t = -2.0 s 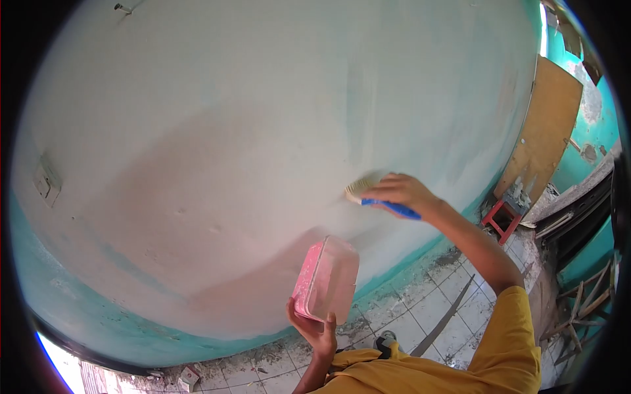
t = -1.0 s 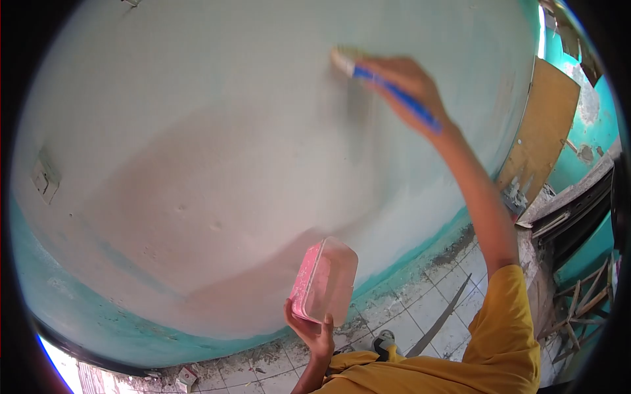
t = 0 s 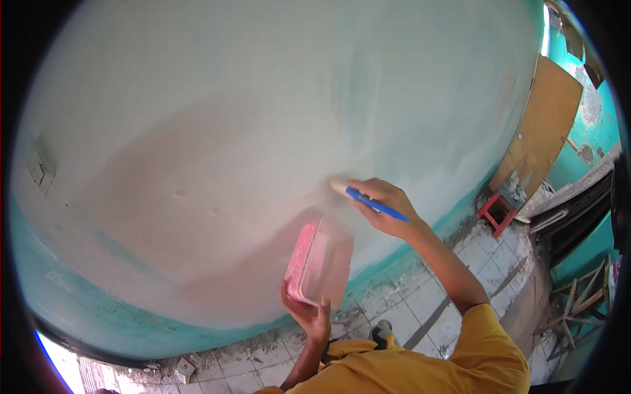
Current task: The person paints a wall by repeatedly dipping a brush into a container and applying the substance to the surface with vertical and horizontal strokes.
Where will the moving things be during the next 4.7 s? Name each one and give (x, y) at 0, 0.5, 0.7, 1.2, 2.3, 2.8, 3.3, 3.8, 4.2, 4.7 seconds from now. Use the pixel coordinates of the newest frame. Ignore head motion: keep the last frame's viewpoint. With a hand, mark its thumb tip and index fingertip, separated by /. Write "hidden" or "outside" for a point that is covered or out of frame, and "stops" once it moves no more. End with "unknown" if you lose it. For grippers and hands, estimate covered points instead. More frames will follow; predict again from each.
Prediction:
blue-handled paintbrush: (365, 200) (355, 261) (359, 261) (402, 181) (363, 176) (377, 37) (390, 47) (383, 164) (374, 176) (370, 139)
right hand: (354, 208)/(348, 188) (339, 253)/(344, 250) (343, 255)/(349, 252) (389, 168)/(389, 165) (361, 177)/(348, 166) (373, 41)/(359, 25) (381, 48)/(371, 34) (380, 168)/(367, 156) (373, 178)/(364, 163) (370, 138)/(360, 120)

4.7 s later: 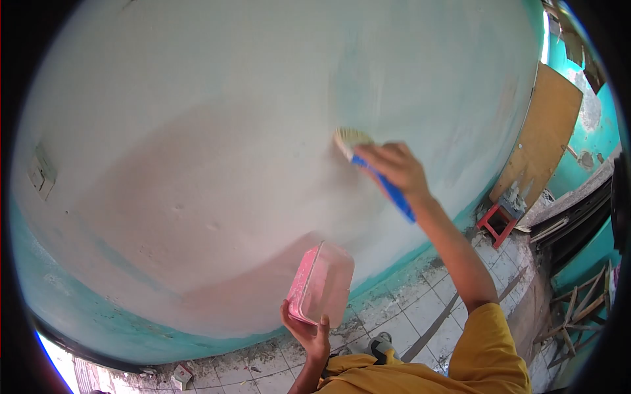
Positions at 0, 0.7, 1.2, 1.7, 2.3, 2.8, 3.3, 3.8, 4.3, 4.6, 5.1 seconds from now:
blue-handled paintbrush: (369, 168) (371, 194) (374, 145) (378, 151) (378, 165) (379, 232) (363, 281) (369, 286) (394, 231) (376, 203) (396, 139)
right hand: (368, 166)/(359, 150) (369, 192)/(362, 178) (370, 150)/(361, 131) (373, 151)/(366, 135) (373, 164)/(364, 151) (369, 238)/(369, 221) (348, 271)/(352, 265) (360, 274)/(361, 275) (399, 218)/(395, 212) (377, 192)/(382, 187) (394, 123)/(391, 126)

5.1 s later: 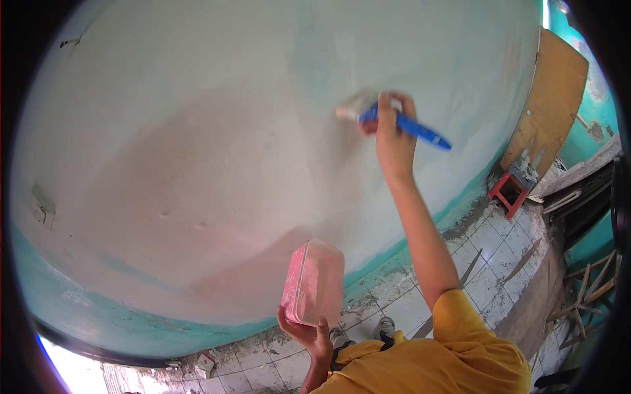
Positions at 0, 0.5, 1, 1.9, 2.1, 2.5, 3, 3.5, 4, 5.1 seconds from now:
blue-handled paintbrush: (388, 117) (389, 206) (401, 139) (392, 200) (397, 171) (401, 125) (406, 103) (410, 193) (373, 288) (410, 251)
right hand: (383, 98)/(381, 102) (394, 194)/(388, 196) (402, 123)/(401, 123) (392, 187)/(392, 187) (395, 156)/(396, 156) (403, 109)/(400, 109) (402, 84)/(403, 87) (411, 177)/(410, 178) (361, 275)/(362, 268) (411, 242)/(413, 226)

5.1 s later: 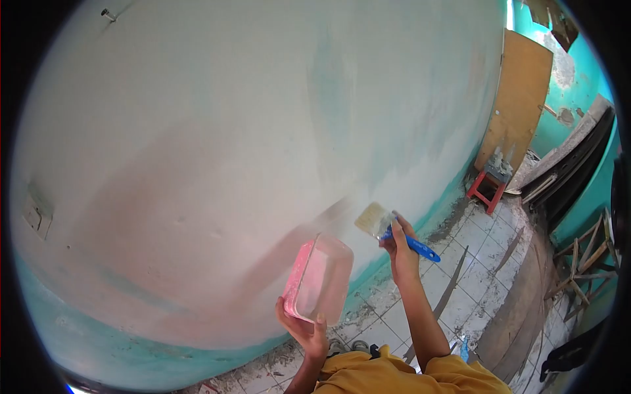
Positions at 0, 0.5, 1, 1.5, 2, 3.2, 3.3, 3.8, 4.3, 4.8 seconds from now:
blue-handled paintbrush: (394, 234) (408, 91) (351, 139) (330, 124) outside outside outside (335, 143) (347, 217) (354, 216)
left hand: (324, 315)/(277, 299) (325, 315)/(278, 299) (332, 307)/(281, 303) (330, 306)/(282, 305) (331, 306)/(281, 303) (334, 302)/(284, 302) (331, 302)/(284, 302) (328, 298)/(282, 305) (325, 301)/(281, 308) (322, 302)/(277, 303)
right hand: (394, 225)/(394, 213) (397, 84)/(406, 64) (351, 138)/(337, 129) (333, 127)/(318, 116) (312, 0)/outside outside outside (334, 145)/(319, 134) (346, 219)/(337, 211) (353, 212)/(348, 203)

